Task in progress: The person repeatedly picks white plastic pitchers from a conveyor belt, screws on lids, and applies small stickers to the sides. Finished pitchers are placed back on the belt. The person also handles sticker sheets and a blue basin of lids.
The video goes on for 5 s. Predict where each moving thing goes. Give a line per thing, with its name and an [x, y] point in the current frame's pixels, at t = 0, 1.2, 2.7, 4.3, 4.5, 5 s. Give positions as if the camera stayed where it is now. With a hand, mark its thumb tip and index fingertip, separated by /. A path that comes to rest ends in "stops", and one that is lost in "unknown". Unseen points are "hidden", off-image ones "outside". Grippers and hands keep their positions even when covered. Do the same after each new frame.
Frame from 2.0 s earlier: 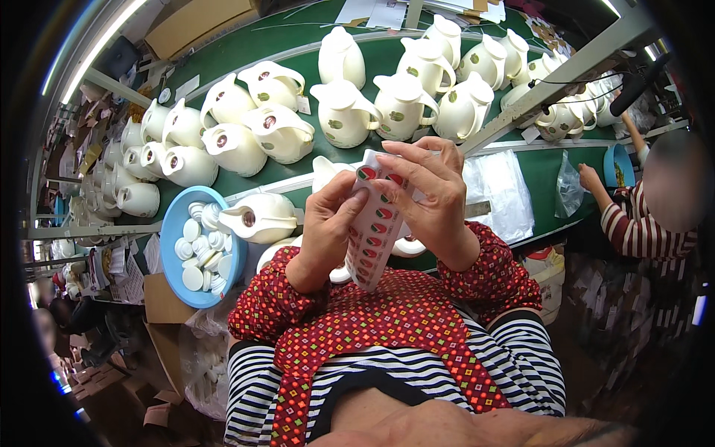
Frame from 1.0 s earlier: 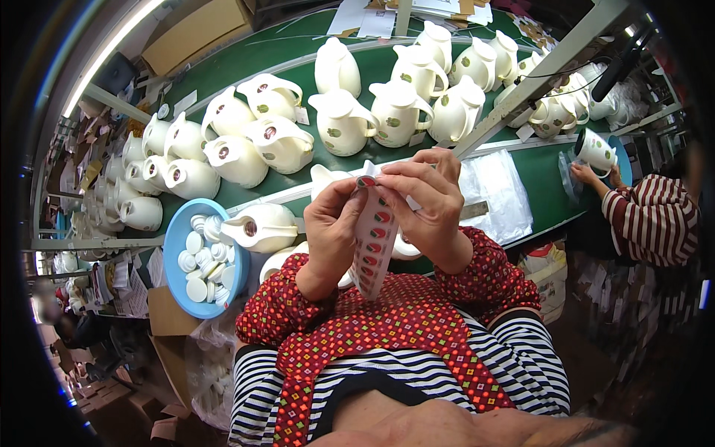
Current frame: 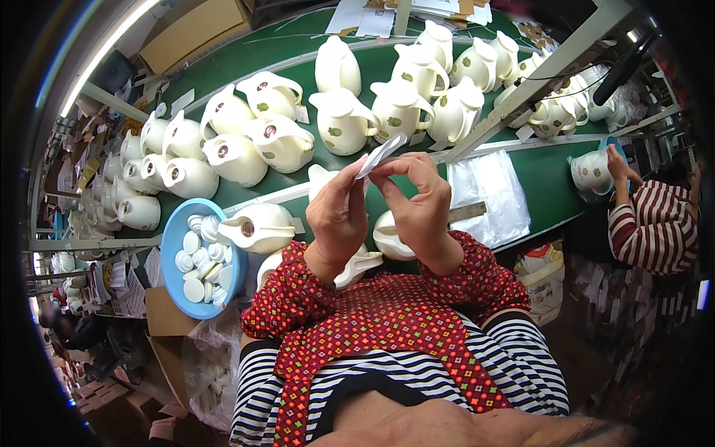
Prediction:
white sheet of red and green stickers: [378, 159] [374, 254] [389, 213] [389, 213] [389, 213] [377, 202]
white pitcher with lid: [343, 121] [343, 121] [347, 231] [321, 189] [331, 104] [362, 121]
small red and green oval sticker: hidden [404, 157] hidden [374, 228] hidden hidden
left hand: [360, 179]/[360, 162] [383, 230]/[374, 215] [314, 173]/[332, 171] [284, 165]/[296, 131] [326, 110]/[309, 64] [366, 130]/[371, 95]
right hand: [375, 181]/[380, 173] [396, 209]/[407, 154] [414, 236]/[418, 234] [399, 229]/[407, 170] [395, 185]/[407, 183] [376, 216]/[385, 218]

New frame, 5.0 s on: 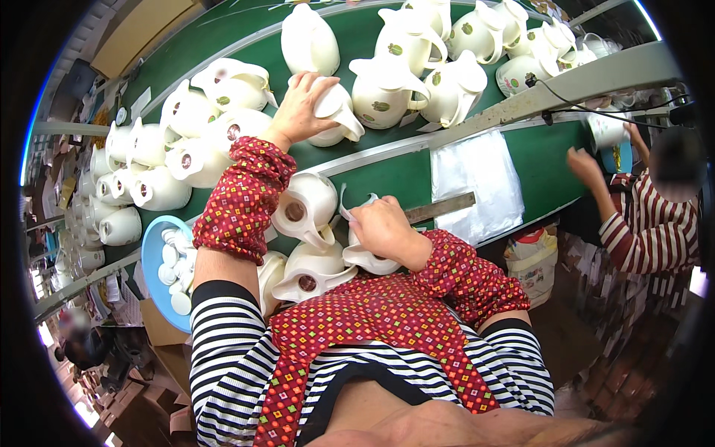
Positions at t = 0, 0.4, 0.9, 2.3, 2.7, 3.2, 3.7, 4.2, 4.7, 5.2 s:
white sheet of red and green stickers: [350, 209] [387, 174] [358, 185] [341, 273] [341, 272] [338, 270] [340, 275] [346, 273] [350, 269] [350, 269]
small red and green oval sticker: hidden hidden hidden hidden hidden hidden hidden [318, 269] [415, 252] [444, 250]
small red and green oval sticker: hidden hidden hidden hidden hidden hidden hidden [314, 243] [438, 211] [463, 218]
small red and green oval sticker: hidden hidden hidden hidden hidden hidden [314, 246] [326, 233] [464, 201] [477, 212]
left hand: [333, 122]/[336, 79] [340, 151]/[314, 106] [376, 227]/[372, 200] [317, 263]/[322, 260] [315, 260]/[321, 261] [311, 254]/[326, 256] [315, 249]/[335, 255] [312, 241]/[333, 260] [273, 232]/[258, 221] [408, 93]/[392, 48]
right hand: [350, 226]/[360, 225] [431, 198]/[419, 198] [376, 255]/[370, 236] [360, 264]/[353, 246] [355, 261]/[343, 249] [350, 273]/[339, 268] [338, 268]/[312, 261] [333, 268]/[317, 256] [418, 252]/[464, 207] [441, 254]/[482, 217]

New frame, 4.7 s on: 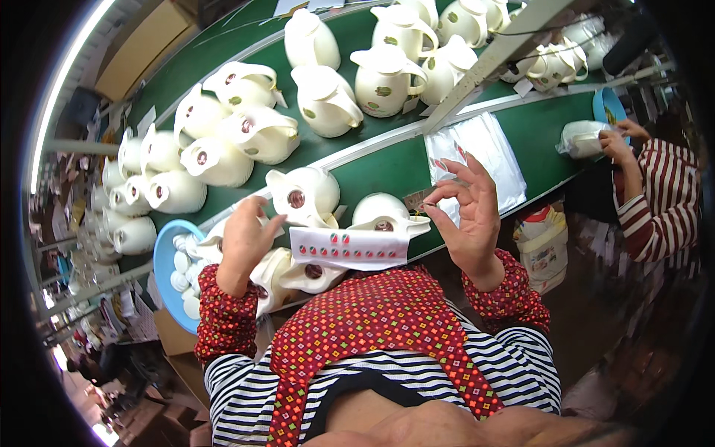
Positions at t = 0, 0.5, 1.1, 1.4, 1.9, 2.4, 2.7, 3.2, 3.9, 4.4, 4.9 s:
white pitcher with lid: [385, 80] [390, 86] [406, 80] stops
white pitcher with lid: [312, 41] [312, 41] [312, 41] [312, 41] [328, 50] [276, 73] [354, 204] [368, 236] [362, 221] [331, 14] [350, 40]
small red and green oval sticker: [422, 207] [451, 212] [446, 199] [448, 205] [446, 208] [461, 191] [422, 252] [394, 305] [394, 269] hidden hidden
small red and green oval sticker: [438, 164] [466, 179] [458, 166] [463, 168] [463, 176] [483, 136] [418, 168] [388, 219] [402, 177] [446, 185] [473, 191]
small red and green oval sticker: [460, 151] [478, 173] [474, 160] [476, 160] [475, 168] [504, 128] [439, 146] [387, 211] [406, 171] [487, 167] [496, 170]
left hand: [285, 215]/[270, 205] [401, 82]/[381, 44] [406, 85]/[403, 47] [321, 37]/[335, 3] [322, 46]/[317, 13] [207, 43]/[238, 21] [332, 135]/[347, 131] [349, 174]/[360, 174] [337, 154]/[342, 141] [337, 16]/outside [335, 55]/[326, 11]
right hand: [425, 209]/[460, 154] [450, 218]/[483, 176] [445, 204]/[475, 159] [449, 207]/[477, 163] [448, 211]/[475, 171] [463, 194]/[507, 132] [428, 255]/[453, 146] [403, 297]/[399, 225] [395, 300]/[416, 181] [447, 227]/[489, 168] [465, 221]/[501, 173]

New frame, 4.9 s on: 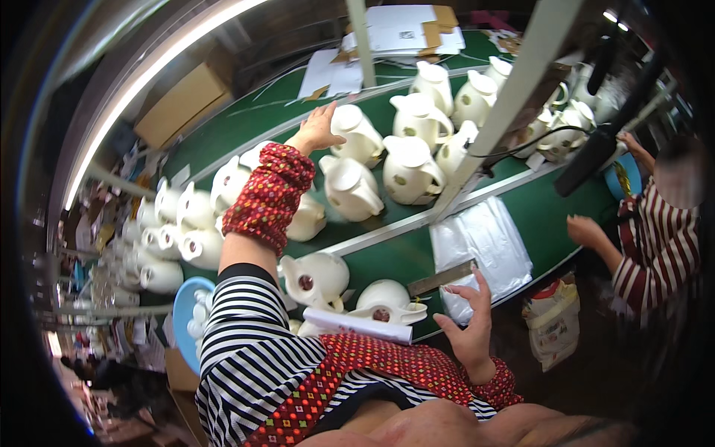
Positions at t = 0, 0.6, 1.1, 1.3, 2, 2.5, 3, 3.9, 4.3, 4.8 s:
white pitcher without lid: [305, 218] [295, 219] [263, 319] [293, 343] [303, 343] [241, 264] [306, 208] stops
white pitcher without lid: [257, 158] [257, 158] [257, 158] [257, 158] [257, 158] [257, 158] [257, 158] [263, 150] [296, 294] [321, 319]
small red and green oval sticker: [449, 289] [419, 307] [317, 355] [314, 378] [314, 378] hidden hidden hidden hidden hidden
small red and green oval sticker: [475, 268] [452, 262] [310, 291] [301, 321] [313, 322] [354, 296] [378, 316] [387, 311] [327, 345] [317, 369]
left hand: [346, 147]/[338, 102] [294, 204]/[279, 181] [246, 255]/[274, 232] [289, 284]/[318, 268] [300, 290]/[326, 275] [257, 227]/[252, 189] [324, 210]/[313, 175] [248, 147]/[234, 130] [271, 240]/[299, 229] [305, 273]/[329, 272]
right hand: [440, 317]/[479, 271] [425, 313]/[429, 302] [327, 357]/[315, 296] [323, 377]/[301, 316] [324, 372]/[301, 328] [353, 349]/[359, 302] [379, 322]/[380, 316] [393, 318]/[396, 309] [335, 351]/[333, 339] [322, 377]/[320, 366]

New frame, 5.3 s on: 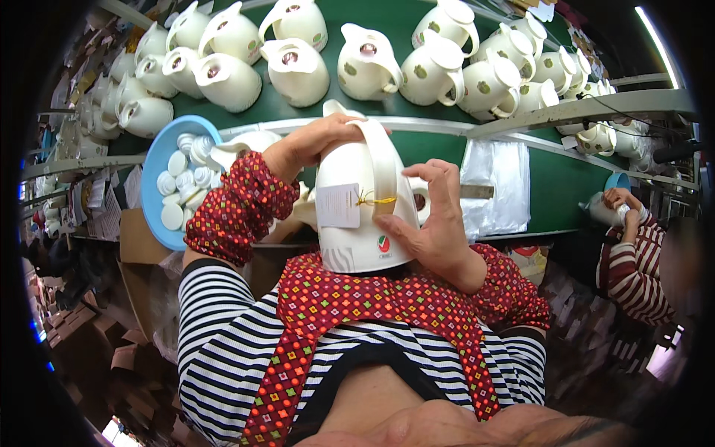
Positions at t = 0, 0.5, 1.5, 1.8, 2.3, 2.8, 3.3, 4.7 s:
white sheet of red and green stickers: [401, 204] [401, 204] [361, 184] [355, 205] [289, 232] [271, 206] [310, 218] [279, 191]
white pitcher without lid: [362, 192] outside [364, 14] stops
left hand: [364, 132]/[386, 138] outside [331, 172]/[333, 153] [332, 213]/[321, 149] [305, 208]/[304, 192] [304, 211]/[315, 177] [318, 216]/[341, 204] [322, 192]/[318, 180]
right hand: [378, 229]/[405, 169] [428, 209]/[452, 165] [383, 217]/[379, 198] [413, 195]/[405, 178] [366, 207]/[366, 170] [313, 196]/[330, 144] [327, 216]/[317, 186] [318, 197]/[315, 188]

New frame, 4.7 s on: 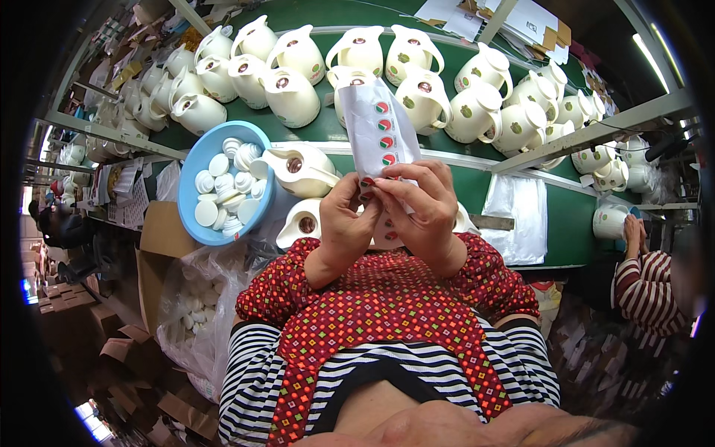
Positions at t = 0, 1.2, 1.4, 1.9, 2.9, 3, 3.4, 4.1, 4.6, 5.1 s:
white sheet of red and green stickers: [379, 156] [361, 147] [366, 150] [367, 189] [339, 222] stops
white pitcher without lid: [351, 87] [351, 87] [351, 87] [351, 87] [365, 102] [358, 89] [341, 138] [362, 163] stops
small red and green oval sticker: hidden hidden [363, 183] [422, 174] [456, 198] [453, 191] [425, 155] [413, 187] [403, 179] [399, 171]
small red and green oval sticker: [368, 182] [391, 158] [380, 165] [459, 134] [486, 172] [483, 162] [455, 109] [446, 131] [432, 132] [444, 123]
left hand: [380, 193]/[378, 181] [356, 175]/[372, 169] [349, 169]/[366, 163] [358, 181]/[351, 181] [361, 83]/[361, 80] [356, 76]/[349, 72] [297, 147]/[290, 146] [339, 207]/[310, 198] stops
right hand: [381, 193]/[382, 182] [381, 186]/[389, 157] [374, 190]/[375, 165] [427, 185]/[458, 143] [458, 207]/[479, 184] [458, 199]/[477, 176] [437, 160]/[458, 119] [418, 188]/[448, 140] [406, 181]/[436, 140] [401, 172]/[443, 124]

